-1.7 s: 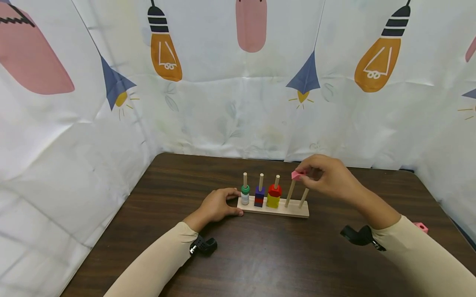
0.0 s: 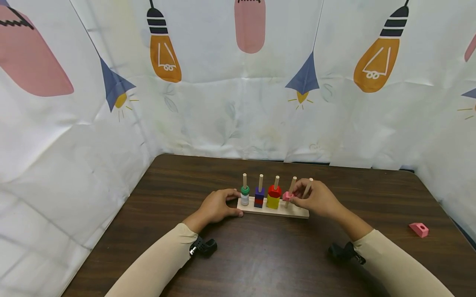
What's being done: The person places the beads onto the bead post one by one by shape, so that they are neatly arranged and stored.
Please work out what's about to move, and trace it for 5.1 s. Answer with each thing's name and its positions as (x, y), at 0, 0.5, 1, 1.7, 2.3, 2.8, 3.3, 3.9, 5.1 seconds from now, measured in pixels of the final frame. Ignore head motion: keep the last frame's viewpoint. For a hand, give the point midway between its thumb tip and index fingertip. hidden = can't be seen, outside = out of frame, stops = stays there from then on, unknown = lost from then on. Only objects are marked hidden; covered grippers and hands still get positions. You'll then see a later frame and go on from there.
pink trapezoid bead: (288, 196) (286, 204) stops
pink trapezoid bead: (419, 229) (419, 229) (419, 229) (419, 229) (419, 229) (419, 229) (419, 229) (382, 209) (329, 176)
right hand: (286, 199) (283, 207) (290, 206) (342, 207) (398, 216) (416, 227) (419, 229) (378, 210) (325, 178)

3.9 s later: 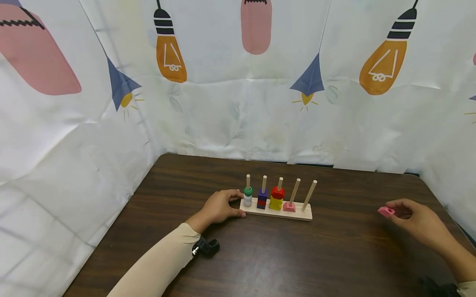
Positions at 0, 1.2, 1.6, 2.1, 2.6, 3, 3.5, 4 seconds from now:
pink trapezoid bead: (387, 212) (334, 178) (320, 177) (306, 178) (298, 179) (296, 187) (292, 196) (290, 202)
right hand: (383, 213) (329, 181) (314, 180) (300, 181) (293, 182) (291, 187) (290, 200) (288, 207)

